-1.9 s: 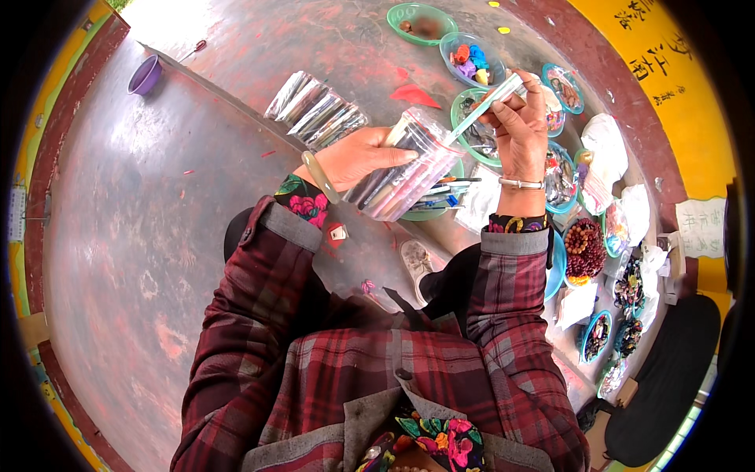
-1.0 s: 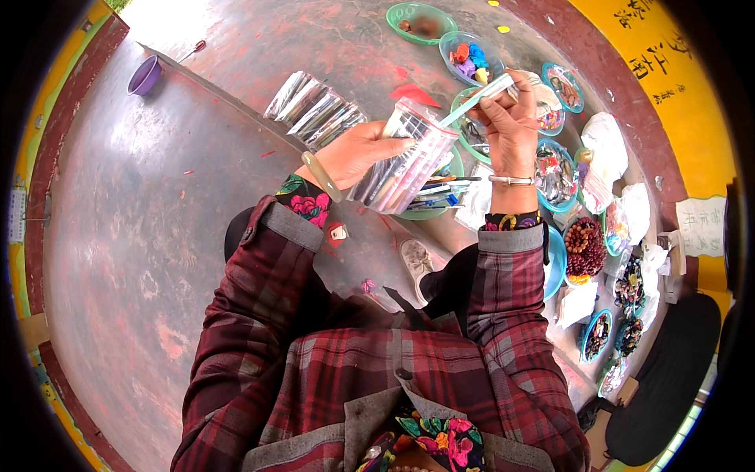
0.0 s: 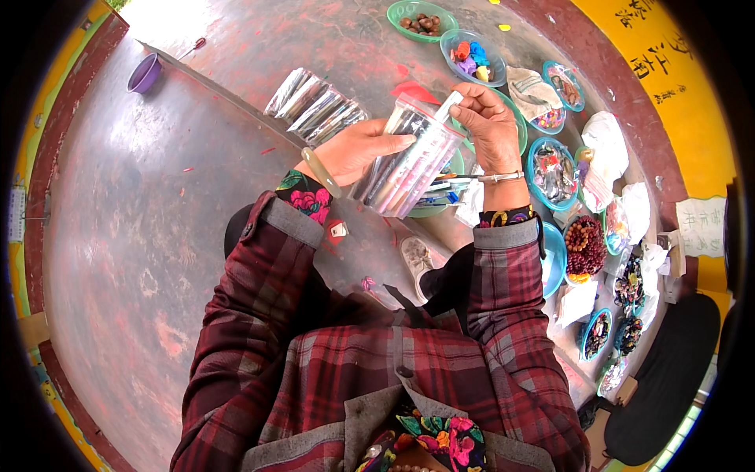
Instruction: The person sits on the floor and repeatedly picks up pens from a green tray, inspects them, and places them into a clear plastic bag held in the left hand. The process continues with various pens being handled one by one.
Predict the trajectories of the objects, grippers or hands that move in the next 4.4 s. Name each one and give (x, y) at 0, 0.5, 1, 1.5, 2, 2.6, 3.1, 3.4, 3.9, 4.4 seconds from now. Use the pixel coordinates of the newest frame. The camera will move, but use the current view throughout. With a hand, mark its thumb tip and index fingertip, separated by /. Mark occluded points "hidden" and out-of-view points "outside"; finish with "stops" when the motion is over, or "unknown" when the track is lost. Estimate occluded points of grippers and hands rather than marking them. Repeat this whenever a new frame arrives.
clear zip bag of pens: (408, 157) (402, 152) (403, 140) (413, 120) (402, 125) (366, 100) (362, 103) (358, 104) (406, 154) (407, 161)
light blue pen with white cap: (438, 119) (419, 138) hidden hidden hidden hidden hidden hidden hidden hidden
cream pen with dark dots: hidden hidden hidden hidden hidden hidden (398, 161) (436, 118) (507, 106) (481, 111)
left hand: (406, 138)/(421, 137) (405, 130)/(418, 126) (397, 117)/(413, 113) (397, 117)/(405, 93) (403, 128)/(411, 99) (368, 98)/(371, 77) (365, 99)/(368, 76) (365, 100)/(369, 79) (409, 155)/(421, 134) (414, 162)/(427, 143)
right hand: (453, 110)/(456, 89) (436, 122)/(434, 108) (438, 108)/(442, 77) (431, 117)/(429, 99) (422, 120)/(416, 104) (400, 166)/(400, 165) (389, 180)/(390, 179) (436, 123)/(433, 106) (555, 97)/(563, 80) (520, 90)/(524, 71)

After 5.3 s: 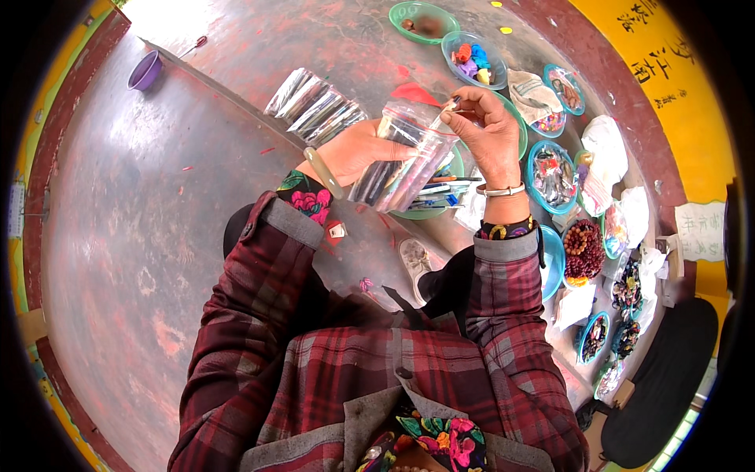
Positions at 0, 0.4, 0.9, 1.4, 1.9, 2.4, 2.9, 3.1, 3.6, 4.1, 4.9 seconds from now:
clear zip bag of pens: (405, 157) (400, 154) (398, 153) (359, 109) (359, 114) (380, 127) (404, 158) (401, 158) (396, 165) (395, 169) (397, 160)
cream pen with dark dots: (427, 136) (394, 165) (377, 148) (359, 132) hidden hidden hidden hidden hidden hidden hidden
white pen: hidden hidden hidden hidden (400, 171) (475, 130) (495, 111) (494, 113) (478, 120) (471, 122) (471, 123)
left hand: (413, 150)/(425, 136) (410, 142)/(423, 129) (407, 139)/(421, 126) (358, 92)/(363, 78) (361, 96)/(368, 82) (379, 118)/(390, 103) (409, 155)/(420, 140) stops
right hand: (442, 116)/(452, 96) (440, 111)/(435, 107) (441, 110)/(430, 108) (407, 176)/(408, 174) (398, 191)/(398, 189) (487, 114)/(496, 86) (532, 102)/(549, 77) (522, 104)/(534, 74) (500, 106)/(508, 73) (489, 106)/(495, 78) (483, 101)/(500, 100)

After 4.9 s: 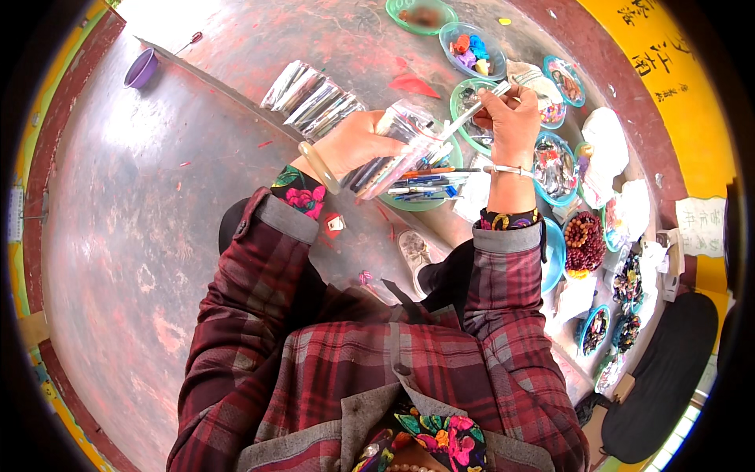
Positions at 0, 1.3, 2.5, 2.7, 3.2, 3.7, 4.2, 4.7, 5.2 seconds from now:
clear zip bag of pens: (394, 151) (396, 152) (397, 155) (398, 156) (402, 163) (403, 153) (399, 143) (395, 118) (404, 113)
cream pen with dark dots: hidden hidden hidden hidden hidden (393, 161) (397, 149) (389, 123) (394, 124)
white pen: (470, 113) (473, 105) (475, 101) (476, 101) (476, 109) (432, 130) (415, 145) hidden hidden
left hand: (403, 147)/(413, 134) (408, 140)/(419, 128) (406, 127)/(420, 125) (405, 124)/(418, 126) (407, 130)/(421, 134) (406, 120)/(420, 123) (395, 109)/(412, 109) (374, 84)/(398, 80) (389, 111)/(405, 93)
right hand: (482, 90)/(500, 90) (503, 86)/(507, 73) (494, 85)/(508, 80) (498, 88)/(509, 80) (492, 99)/(505, 66) (451, 98)/(460, 85) (439, 95)/(430, 98) (414, 134)/(403, 100) (411, 132)/(405, 107)

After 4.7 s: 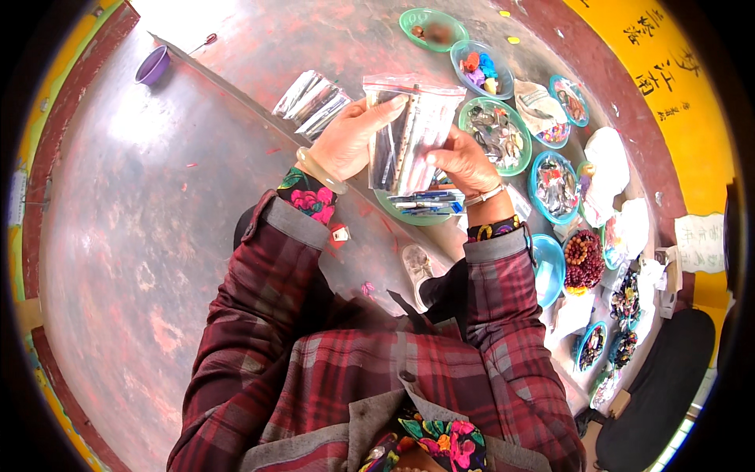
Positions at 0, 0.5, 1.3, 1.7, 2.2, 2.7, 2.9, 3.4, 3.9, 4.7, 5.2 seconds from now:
clear zip bag of pens: (410, 135) (419, 131) (404, 118) (394, 112) (387, 115) (385, 111) (383, 114) (402, 134) (414, 154) (417, 176) (416, 179)
orange pen: hidden hidden (428, 188) (429, 177) (431, 166) (432, 158) (473, 146) (500, 141) (509, 133) (504, 138) (492, 138)
left hand: (392, 101)/(415, 97) (405, 127)/(420, 111) (400, 130)/(409, 101) (390, 119)/(398, 95) (383, 122)/(391, 92) (383, 115)/(390, 93) (382, 116)/(389, 91) (403, 136)/(411, 113) (410, 160)/(420, 134) (410, 182)/(425, 159) (414, 184)/(430, 162)
right hand: (428, 151)/(417, 118) (425, 149)/(419, 124) (439, 142)/(428, 125) (416, 177)/(414, 175) (404, 187)/(405, 188) (434, 149)/(432, 147) (502, 128)/(501, 117) (535, 125)/(535, 115) (552, 122)/(551, 116) (542, 120)/(539, 110) (524, 118)/(520, 111)

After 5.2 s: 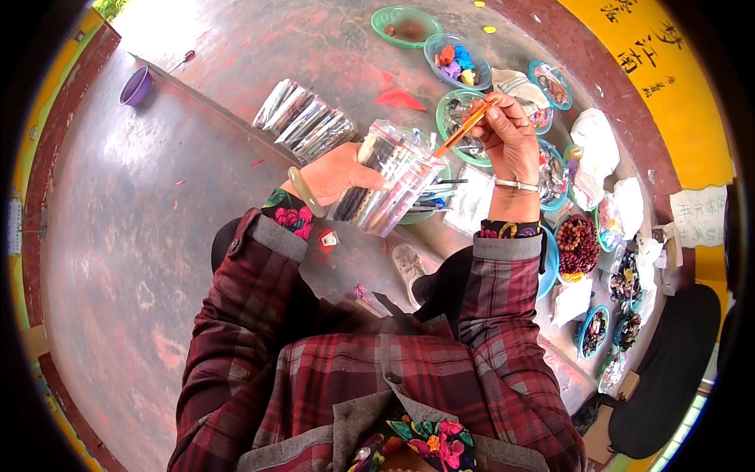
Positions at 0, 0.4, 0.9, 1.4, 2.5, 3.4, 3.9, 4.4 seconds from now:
clear zip bag of pens: (388, 179) (387, 179) (385, 175) (384, 163) (382, 163) (348, 124) (339, 121) (355, 131)
orange pen: (461, 131) (455, 141) (427, 154) (409, 160) (397, 175) (368, 125) (362, 118) (377, 132)
left hand: (386, 185)/(403, 161) (388, 185)/(403, 164) (386, 177)/(401, 158) (385, 164)/(399, 143) (384, 161)/(398, 141) (351, 117)/(357, 103) (340, 111)/(347, 95) (355, 123)/(366, 109)
right hand: (494, 106)/(488, 100) (487, 109)/(486, 104) (456, 120)/(456, 110) (434, 121)/(436, 113) (431, 128)/(424, 125) (406, 187)/(406, 188) (410, 188)/(408, 189) (437, 149)/(430, 118)

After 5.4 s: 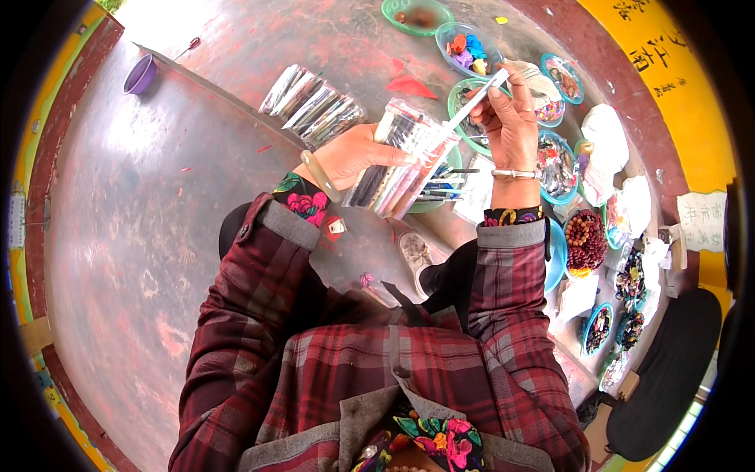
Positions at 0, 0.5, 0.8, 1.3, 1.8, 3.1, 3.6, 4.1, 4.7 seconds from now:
clear zip bag of pens: (401, 159) (398, 160) (396, 158) (396, 151) (394, 157) (362, 109) (365, 107) (395, 139) (401, 167)
orange pen: (412, 177) (409, 176) (406, 175) (408, 167) (405, 173) (388, 108) (390, 108) hidden hidden
white and grey pen: (475, 101) (464, 108) (456, 112) (425, 143) (418, 164) hidden hidden hidden hidden
white pen: hidden hidden hidden hidden hidden hidden hidden (505, 96) (467, 102)
left hand: (408, 155)/(421, 143) (407, 152)/(423, 140) (404, 147)/(418, 140) (400, 141)/(413, 133) (399, 139)/(414, 133) (360, 100)/(369, 84) (365, 103)/(372, 83) (397, 141)/(406, 123) (413, 170)/(426, 150)
right hand: (495, 88)/(498, 67) (487, 88)/(487, 71) (477, 92)/(478, 75) (442, 107)/(436, 99) (438, 126)/(427, 115) (418, 178)/(418, 180) (423, 167)/(420, 166) (536, 89)/(548, 70) (497, 86)/(508, 62)

